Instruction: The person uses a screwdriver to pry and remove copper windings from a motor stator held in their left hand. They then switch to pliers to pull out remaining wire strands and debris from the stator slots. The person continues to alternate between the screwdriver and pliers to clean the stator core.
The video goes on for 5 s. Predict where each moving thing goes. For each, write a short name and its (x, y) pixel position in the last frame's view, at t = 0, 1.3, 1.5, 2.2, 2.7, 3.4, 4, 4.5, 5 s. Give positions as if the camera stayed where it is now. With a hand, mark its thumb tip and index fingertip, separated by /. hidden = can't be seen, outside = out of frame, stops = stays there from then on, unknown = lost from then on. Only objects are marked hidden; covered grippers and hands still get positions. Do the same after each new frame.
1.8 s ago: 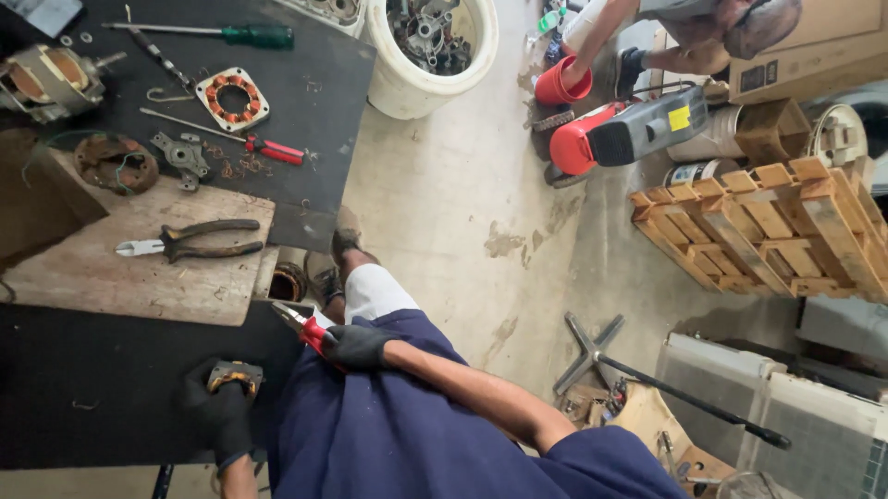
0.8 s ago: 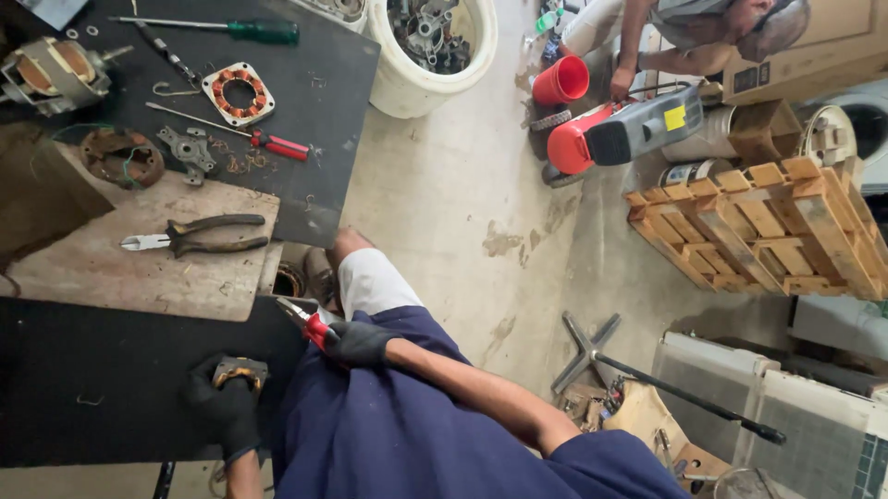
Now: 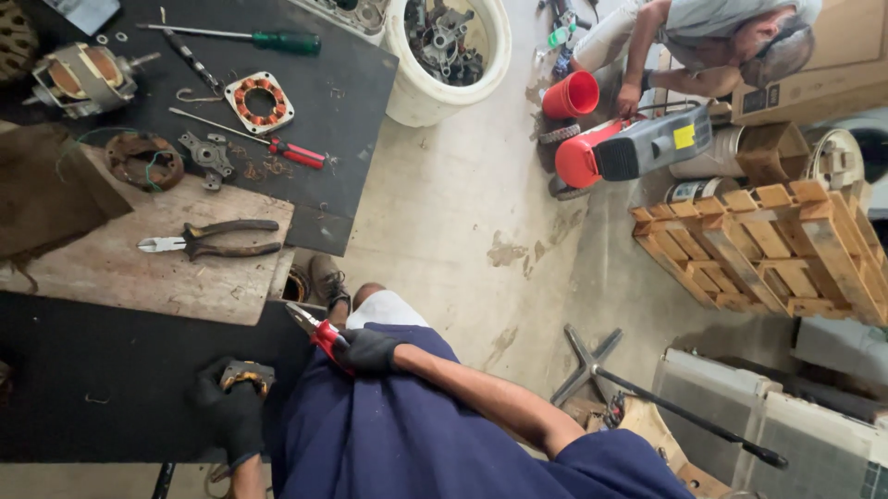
square steel stator with yellowish copper windings: (247, 377) (245, 373) (246, 373) (245, 374) (243, 374) (249, 375) (268, 354) (334, 355) (366, 382)
red-handled combination pliers: (326, 337) (326, 332) (326, 332) (326, 332) (325, 333) (325, 327) (387, 331) (453, 382) (456, 405)
left hand: (246, 377)/(250, 363) (241, 379)/(234, 360) (243, 379)/(233, 358) (243, 377)/(230, 358) (244, 379)/(234, 360) (255, 369)/(224, 359) (271, 359)/(234, 335) (303, 354)/(293, 343) (355, 371)/(327, 389)
right hand: (334, 347)/(339, 348) (332, 348)/(343, 351) (332, 347)/(343, 348) (338, 351)/(343, 352) (334, 348)/(344, 350) (328, 340)/(336, 348) (400, 372)/(375, 328) (482, 418)/(440, 404) (474, 444)/(442, 429)

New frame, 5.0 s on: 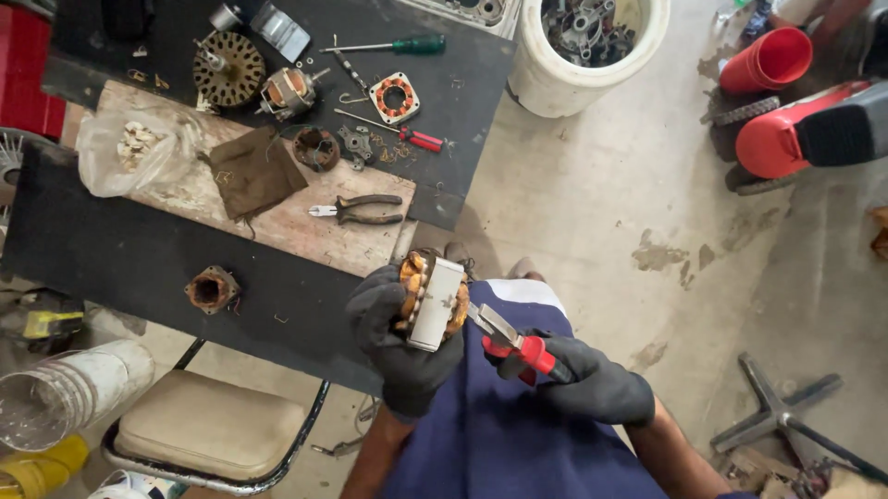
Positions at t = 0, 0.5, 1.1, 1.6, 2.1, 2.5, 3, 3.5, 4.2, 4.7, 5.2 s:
square steel stator with yellowish copper windings: (434, 301) (413, 297) (423, 298) (422, 295) (421, 290) (414, 284) (425, 311) (432, 315) (371, 289) (369, 287) (363, 297)
red-handled combination pliers: (527, 353) (500, 352) (510, 345) (511, 356) (508, 352) (521, 341) (538, 309) (545, 307) (503, 218) (463, 112) (469, 113)
left hand: (427, 290)/(402, 298) (435, 302)/(403, 280) (412, 297)/(392, 279) (399, 287)/(389, 268) (384, 282)/(389, 272) (398, 281)/(377, 266) (444, 299)/(402, 287) (445, 308)/(422, 302) (391, 294)/(358, 272) (383, 293)/(355, 283) unknown
right hand: (540, 393)/(511, 373) (521, 396)/(485, 376) (515, 355)/(490, 358) (529, 397)/(499, 371) (511, 384)/(518, 394) (539, 377)/(514, 367) (545, 328)/(531, 308) (564, 310)/(543, 304) (510, 247)/(502, 234) (449, 131)/(461, 112) (411, 145)/(409, 136)

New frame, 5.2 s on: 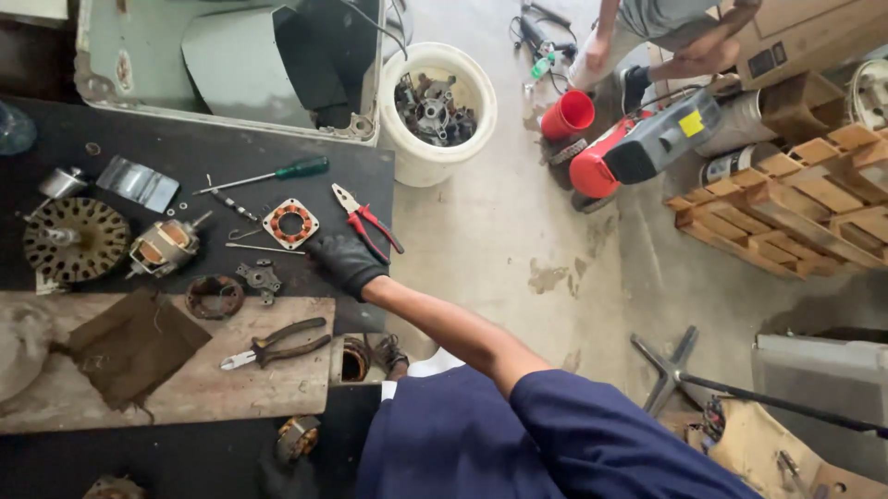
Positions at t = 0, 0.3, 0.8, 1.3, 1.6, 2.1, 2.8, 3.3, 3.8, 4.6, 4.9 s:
square steel stator with yellowish copper windings: (303, 426) (300, 432) (301, 411) (296, 409) (300, 406) (300, 407) (301, 408) (295, 406) (294, 408) stops
red-handled screwdriver: (297, 251) (319, 254) (399, 361) (387, 410) (367, 402) (372, 405) (369, 415) (366, 413) (362, 419) (350, 416) (345, 410)
right hand: (316, 257)/(310, 249) (336, 255)/(329, 252) (408, 363)/(398, 351) (399, 424)/(384, 406) (389, 413)/(377, 398) (397, 415)/(387, 399) (396, 430)/(382, 419) (385, 428)/(373, 415) (378, 437)/(367, 423) (372, 427)/(358, 412) (372, 423)/(358, 410)

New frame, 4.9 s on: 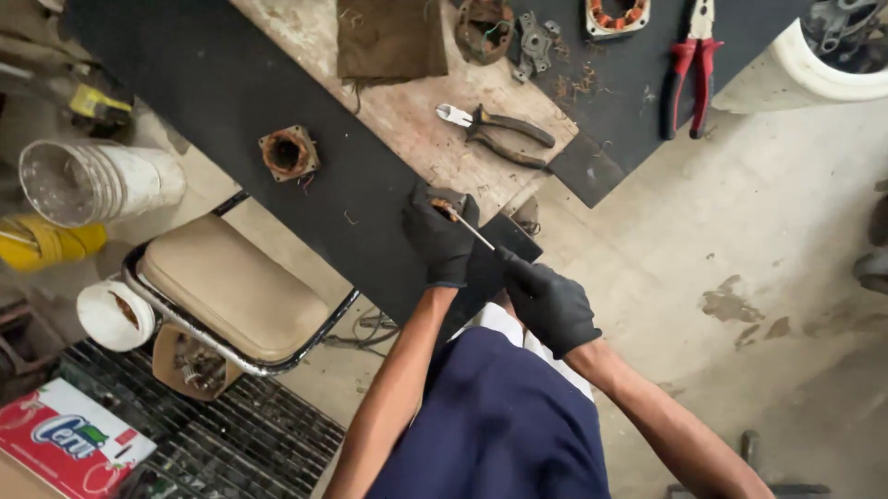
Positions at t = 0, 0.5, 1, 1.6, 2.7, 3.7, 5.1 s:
right hand: (504, 284)/(500, 261) (512, 280)/(506, 254) (515, 284)/(507, 252) (510, 289)/(497, 255) (504, 260)/(501, 238) (515, 276)/(514, 257) (504, 279)/(503, 263)

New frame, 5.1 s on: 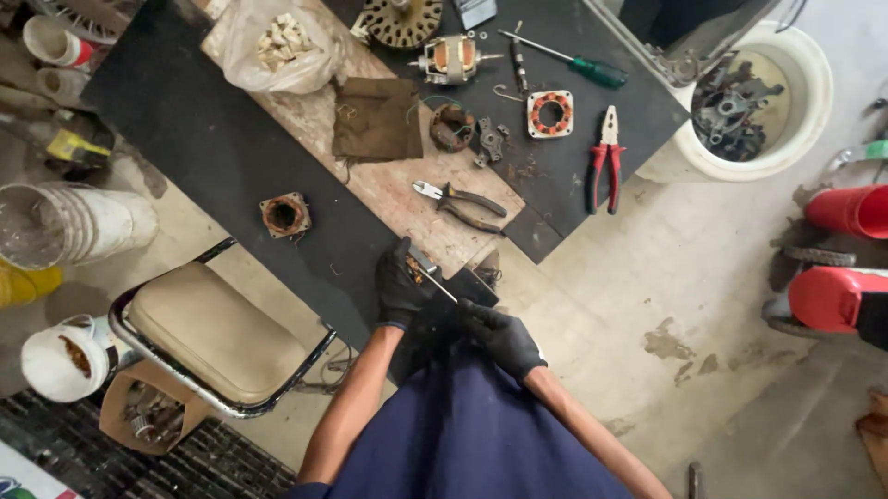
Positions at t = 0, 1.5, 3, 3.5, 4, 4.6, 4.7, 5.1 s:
square steel stator with yellowish copper windings: (419, 265) (419, 268) hidden hidden (398, 260) (406, 263) (407, 263) (413, 267)
red-handled screwdriver: (458, 302) (498, 323) (454, 284) hidden hidden hidden hidden (424, 268)
left hand: (437, 269)/(409, 238) (432, 265)/(419, 267) unknown
right hand: (465, 323)/(464, 309) (474, 293)/(483, 310) (451, 310)/(442, 288) (456, 245)/(448, 225) (470, 266)/(461, 248) (593, 309)/(592, 313) (556, 292)/(555, 289) (408, 288)/(412, 244)

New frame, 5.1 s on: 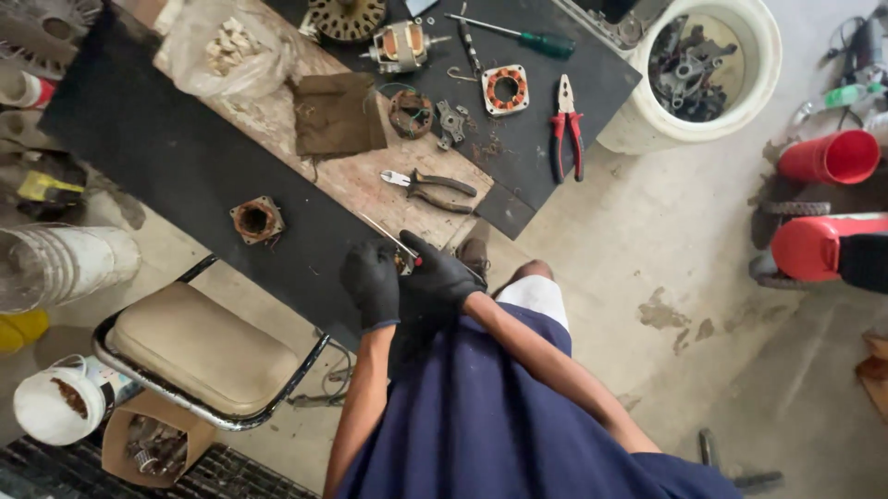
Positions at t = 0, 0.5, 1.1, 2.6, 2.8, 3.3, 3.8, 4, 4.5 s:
square steel stator with yellowish copper windings: (402, 259) (393, 257) (385, 253) (607, 449) (629, 464) (669, 479) (671, 469) (663, 454) (620, 399)
red-handled combination pliers: (566, 126) (566, 126) (566, 126) (746, 451) outside outside outside (733, 493) (665, 426)
red-handled screwdriver: (411, 252) (406, 248) hidden (431, 214) stops
left hand: (389, 240)/(391, 248) (374, 254)/(373, 253) (411, 252)/(389, 237) outside/(673, 420) outside/(696, 434) outside/(744, 454) outside/(748, 452) outside/(726, 435) (673, 453)/(679, 395)
right hand: (399, 279)/(398, 234) (392, 270)/(397, 238) (401, 224)/(389, 203) outside/(771, 455) outside outside outside outside (665, 459)/(671, 465)

